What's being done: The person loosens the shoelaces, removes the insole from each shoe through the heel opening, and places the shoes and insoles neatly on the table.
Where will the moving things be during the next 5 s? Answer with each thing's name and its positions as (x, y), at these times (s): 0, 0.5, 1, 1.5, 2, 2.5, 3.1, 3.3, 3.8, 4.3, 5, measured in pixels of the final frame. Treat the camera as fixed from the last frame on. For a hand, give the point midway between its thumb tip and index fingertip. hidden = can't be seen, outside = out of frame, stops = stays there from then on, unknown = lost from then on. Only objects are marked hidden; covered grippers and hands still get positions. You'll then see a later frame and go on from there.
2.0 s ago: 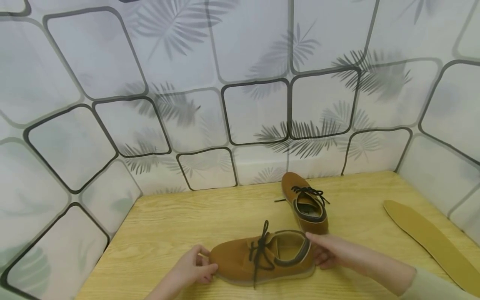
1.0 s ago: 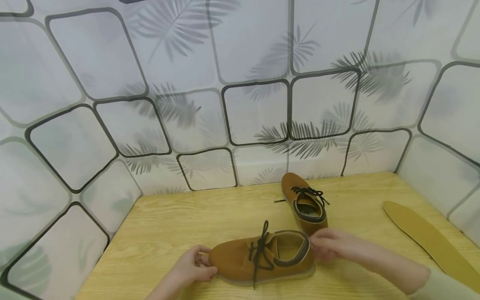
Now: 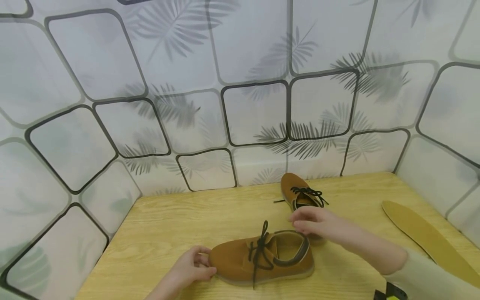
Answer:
right hand: (291, 223) (276, 227) (271, 230) (265, 231) (262, 235) (265, 239) (268, 240) (269, 238) (269, 235) (264, 238) (266, 231)

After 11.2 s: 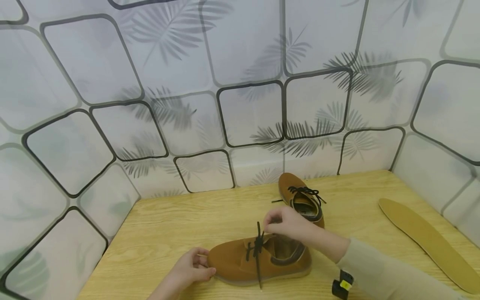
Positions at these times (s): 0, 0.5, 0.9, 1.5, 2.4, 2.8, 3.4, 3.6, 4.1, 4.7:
right hand: (264, 230) (266, 224) (262, 233) (266, 240) (270, 221) (265, 218) (265, 215) (265, 215) (261, 219) (255, 235)

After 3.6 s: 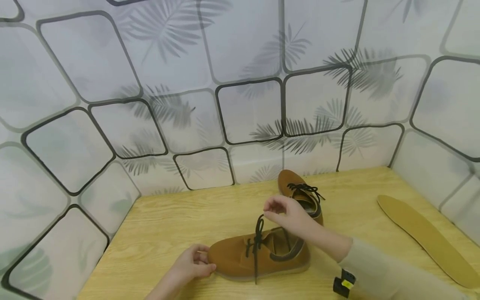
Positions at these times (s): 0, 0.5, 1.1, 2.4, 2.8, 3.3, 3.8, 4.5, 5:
right hand: (264, 213) (260, 216) (255, 232) (259, 236) (262, 229) (258, 234) (258, 237) (258, 229) (258, 235)

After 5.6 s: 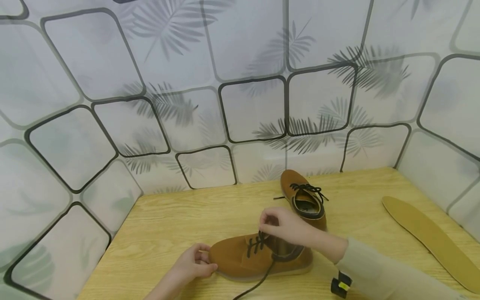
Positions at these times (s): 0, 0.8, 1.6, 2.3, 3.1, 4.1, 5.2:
right hand: (260, 228) (261, 227) (260, 227) (263, 218) (261, 226) (264, 218) (262, 227)

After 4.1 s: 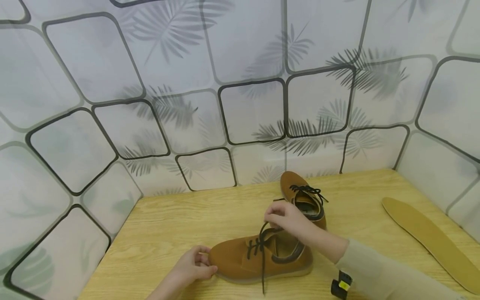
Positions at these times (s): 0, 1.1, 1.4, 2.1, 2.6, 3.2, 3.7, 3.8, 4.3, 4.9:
right hand: (264, 219) (262, 228) (263, 221) (266, 220) (264, 227) (261, 230) (265, 217) (266, 216) (266, 220) (262, 222)

